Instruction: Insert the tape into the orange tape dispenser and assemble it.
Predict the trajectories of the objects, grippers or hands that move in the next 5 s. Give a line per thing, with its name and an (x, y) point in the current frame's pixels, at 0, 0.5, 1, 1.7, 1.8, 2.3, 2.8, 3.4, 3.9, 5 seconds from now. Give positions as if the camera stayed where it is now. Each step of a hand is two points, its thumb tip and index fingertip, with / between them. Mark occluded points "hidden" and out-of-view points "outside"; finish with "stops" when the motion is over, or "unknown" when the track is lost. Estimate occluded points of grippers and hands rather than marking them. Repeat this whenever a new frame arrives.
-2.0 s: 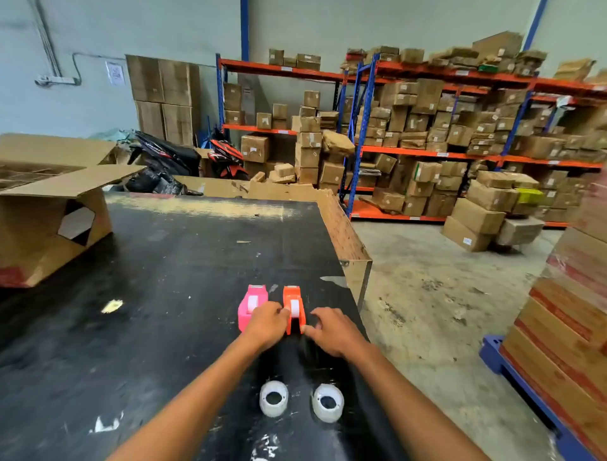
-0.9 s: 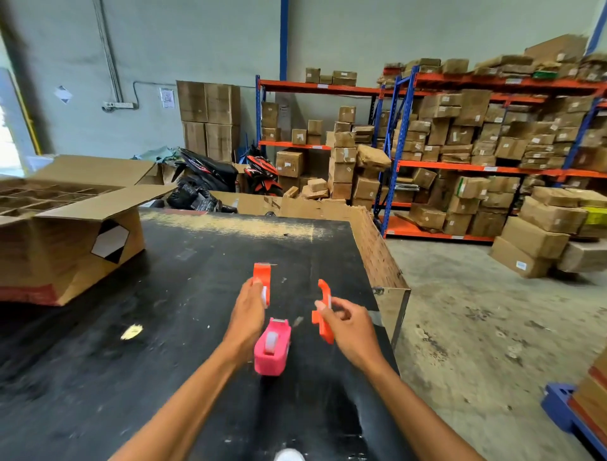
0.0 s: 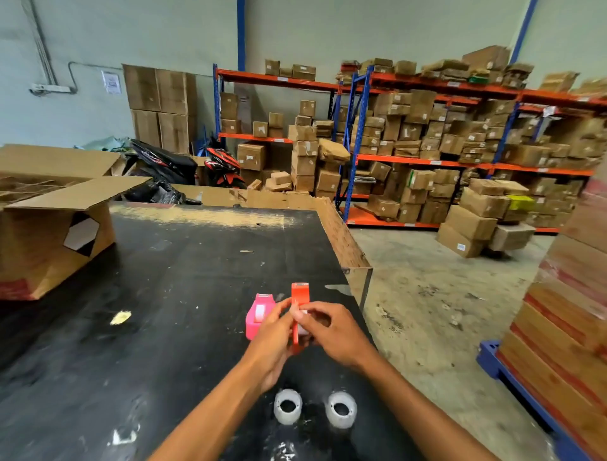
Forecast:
orange tape dispenser body: (299, 312) (286, 374) (265, 392) (287, 332) (290, 321) (276, 297) (270, 301) (283, 312) (270, 357) (269, 364)
orange dispenser side cover: (302, 321) (304, 327) (304, 327) (304, 327) (304, 327) (304, 327) (300, 315) (302, 310) (290, 354) (289, 369)
white empty tape core: (303, 321) (373, 408) (379, 417) stops
clear tape roll: (340, 410) (340, 410) (340, 410) (305, 335) (306, 325) (281, 305) (273, 308) (286, 317) (276, 358) (275, 361)
left hand: (302, 305)/(310, 300) (282, 365)/(293, 368) (266, 382)/(275, 388) (289, 328)/(293, 333) (291, 319)/(295, 323) (276, 292)/(283, 300) (269, 295)/(275, 304) (280, 305)/(293, 306) (265, 347)/(281, 334) (258, 357)/(266, 318)
right hand: (291, 313)/(285, 315) (356, 409)/(368, 405) (352, 439)/(347, 397) (309, 345)/(304, 328) (310, 331)/(305, 319) (283, 304)/(280, 295) (295, 318)/(302, 312) (299, 307)/(293, 295) (285, 362)/(283, 335) (291, 299)/(263, 316)

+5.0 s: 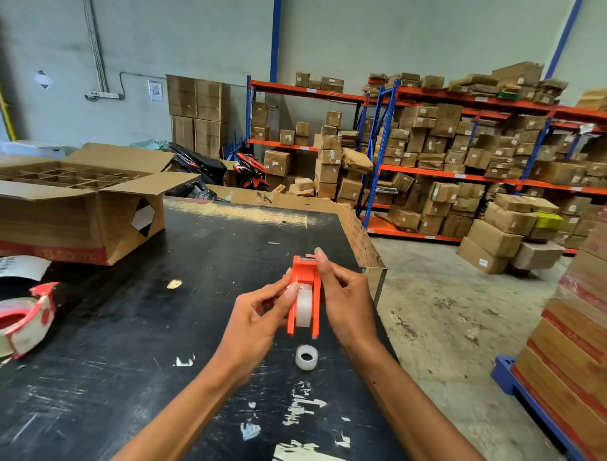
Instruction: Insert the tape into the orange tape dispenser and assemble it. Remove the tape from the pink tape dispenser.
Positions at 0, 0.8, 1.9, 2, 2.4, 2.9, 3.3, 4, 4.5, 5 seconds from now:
orange tape dispenser body: (303, 295) (305, 259) (318, 263) (321, 265) (322, 271) (321, 288) (320, 287) (315, 287) stops
orange dispenser side cover: (316, 298) (314, 262) (325, 268) (326, 270) (328, 274) (326, 294) stops
clear tape roll: (303, 305) (306, 266) (319, 269) (320, 273) (322, 276) (321, 289) (321, 287) hidden hidden (318, 290)
white empty tape core: (287, 288) (287, 288) (287, 288) (287, 288) (287, 288) (287, 288) (287, 288) (287, 287) (289, 280) (306, 294)
left hand: (295, 291)/(301, 270) (302, 255)/(302, 246) (323, 258)/(319, 254) (325, 262)/(321, 255) (325, 264)/(320, 265) (316, 287)/(323, 293) (319, 284)/(330, 293) (287, 306)/(289, 296) (286, 303)/(275, 297) (310, 287)/(317, 291)
right hand: (320, 254)/(299, 268) (308, 257)/(305, 247) (319, 236)/(320, 239) (319, 237)/(320, 242) (329, 241)/(324, 250) (326, 289)/(317, 289) (326, 288)/(317, 287) (290, 291)/(286, 289) (288, 287)/(288, 275) (304, 308)/(297, 292)

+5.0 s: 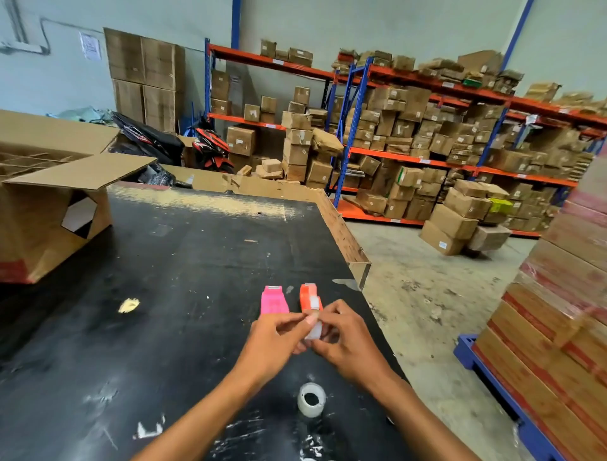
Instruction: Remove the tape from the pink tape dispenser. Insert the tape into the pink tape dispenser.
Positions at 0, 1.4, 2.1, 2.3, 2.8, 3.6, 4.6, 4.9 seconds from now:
clear tape roll: (311, 399) (311, 399) (298, 375) (274, 357) (276, 336) (282, 289) (274, 303) (275, 303)
white empty tape core: (313, 327) (340, 370) hidden hidden hidden (344, 399) stops
small clear plastic spindle: (308, 327) (313, 388) (268, 367) (261, 358) (270, 336) (280, 288) hidden hidden
left hand: (317, 317)/(325, 321) (306, 378)/(315, 374) (263, 366)/(269, 357) (261, 357)/(266, 348) (269, 333)/(279, 324) (267, 284)/(282, 289) (273, 305)/(272, 298) (271, 305)/(274, 297)
right hand: (307, 340)/(298, 320) (338, 385)/(337, 358) (291, 381)/(294, 350) (274, 367)/(283, 319) (274, 350)/(289, 304) (280, 297)/(290, 276) (274, 310)/(266, 293) (274, 301)/(272, 292)

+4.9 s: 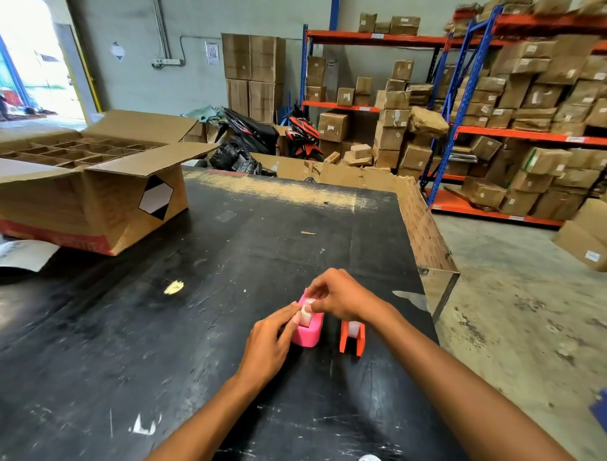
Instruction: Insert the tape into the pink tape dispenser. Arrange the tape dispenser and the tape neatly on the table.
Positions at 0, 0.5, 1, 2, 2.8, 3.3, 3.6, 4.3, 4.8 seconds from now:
white empty tape core: outside outside outside outside outside outside outside (272, 332) (279, 323)
white empty tape core: (369, 458) (369, 458) (369, 458) (369, 458) (369, 458) (369, 458) outside (220, 320) (249, 319)
left hand: (299, 315)/(307, 305) (302, 316)/(307, 306) (302, 316)/(312, 314) (299, 327)/(309, 307) (301, 318)/(310, 295) (350, 412)/(356, 378) outside/(385, 459) (217, 326)/(220, 305) (251, 320)/(249, 288)
right hand: (306, 310)/(306, 299) (304, 311)/(307, 308) (305, 312)/(305, 307) (318, 291)/(318, 295) (347, 284)/(347, 285) (405, 424)/(405, 416) outside (262, 341)/(265, 323) (267, 328)/(272, 309)

